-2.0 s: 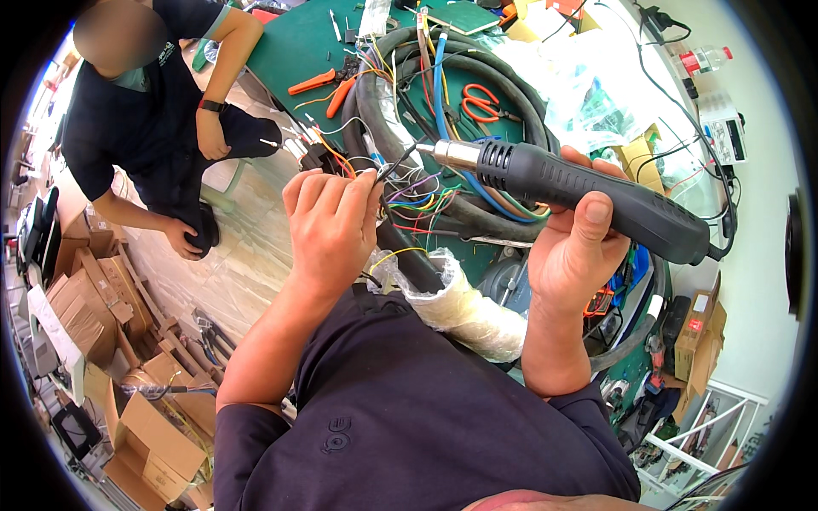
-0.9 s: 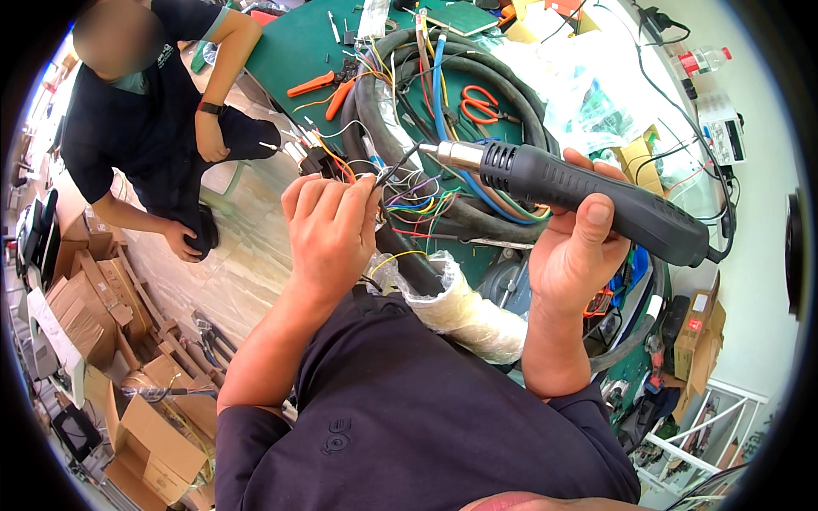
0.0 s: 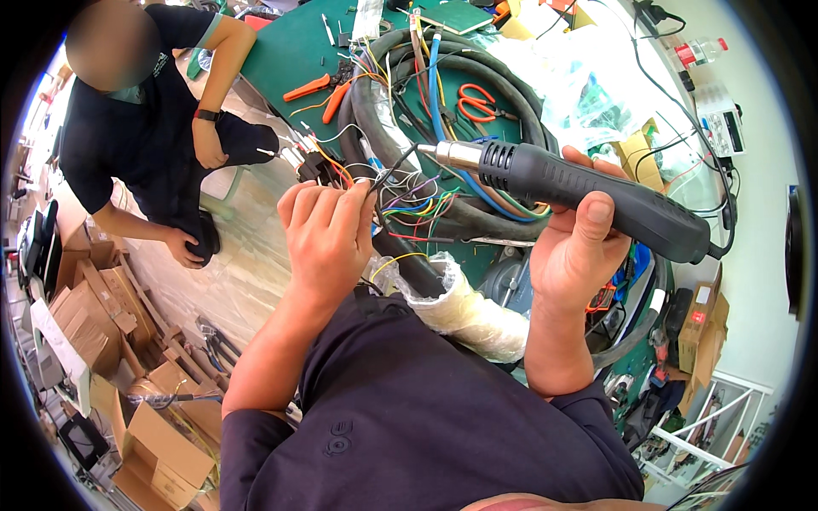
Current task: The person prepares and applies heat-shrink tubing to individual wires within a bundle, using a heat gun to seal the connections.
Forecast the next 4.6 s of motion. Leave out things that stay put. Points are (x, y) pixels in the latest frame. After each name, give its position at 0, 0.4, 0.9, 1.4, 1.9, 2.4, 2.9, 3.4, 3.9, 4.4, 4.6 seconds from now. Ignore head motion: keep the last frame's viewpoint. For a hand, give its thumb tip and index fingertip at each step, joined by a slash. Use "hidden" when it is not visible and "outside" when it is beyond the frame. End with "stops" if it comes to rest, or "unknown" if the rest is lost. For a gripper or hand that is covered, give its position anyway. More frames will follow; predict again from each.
black wire with heat-shrink tubing: (383, 176) (384, 177) (383, 177) (384, 177) (382, 179) (383, 180) (382, 181) (381, 180) (363, 198) stops
left hand: (370, 197)/(366, 184) (369, 198)/(366, 186) (368, 197)/(364, 185) (368, 198)/(364, 185) (367, 199)/(364, 187) (367, 200)/(363, 188) (366, 202)/(363, 190) (365, 201)/(363, 190) (347, 224)/(350, 204) (342, 218)/(345, 204) (339, 217)/(341, 204)
right hand: (605, 199)/(604, 155) (603, 199)/(601, 155) (605, 198)/(606, 156) (606, 198)/(606, 157) (605, 197)/(604, 156) (606, 202)/(606, 160) (609, 204)/(604, 159) (617, 210)/(608, 162) (619, 216)/(595, 168) stops

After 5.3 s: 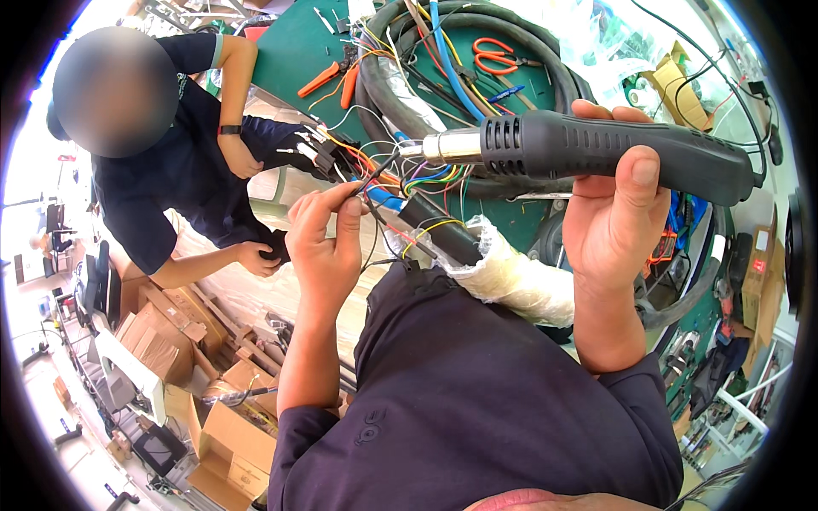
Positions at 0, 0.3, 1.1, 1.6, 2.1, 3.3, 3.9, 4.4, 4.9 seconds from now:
black heat gun: (591, 147) (591, 146) (591, 145) (543, 177) (522, 180) (506, 191) (552, 182) (576, 169) (569, 168)
black wire with heat-shrink tubing: (371, 178) (370, 178) (371, 177) (392, 216) (393, 221) (392, 221) (392, 224) (346, 190) (338, 195)
left hand: (354, 199)/(356, 187) (354, 200)/(354, 188) (358, 199)/(358, 186) (372, 231)/(375, 223) (375, 233)/(376, 225) (374, 232)/(376, 224) (382, 234)/(381, 225) (343, 208)/(346, 195) (337, 212)/(340, 196)

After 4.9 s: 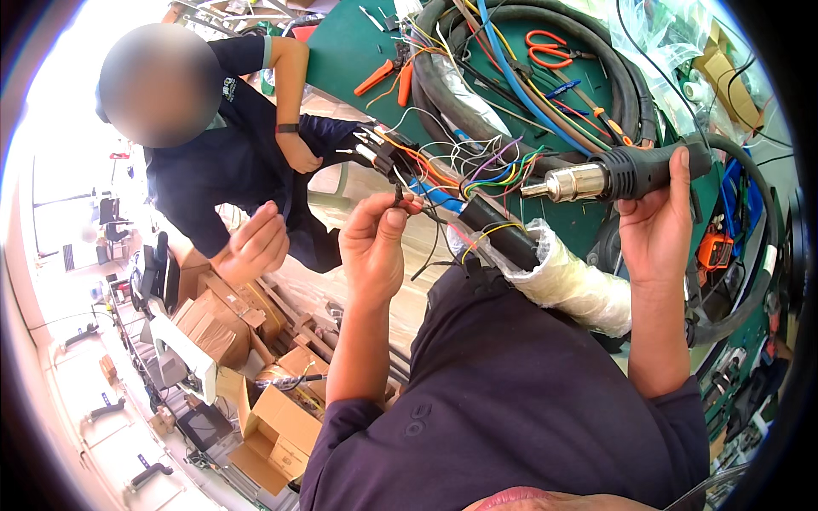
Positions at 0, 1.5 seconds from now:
black wire with heat-shrink tubing: (397, 198) (380, 183)
left hand: (396, 215)/(399, 198) (379, 199)/(384, 186)

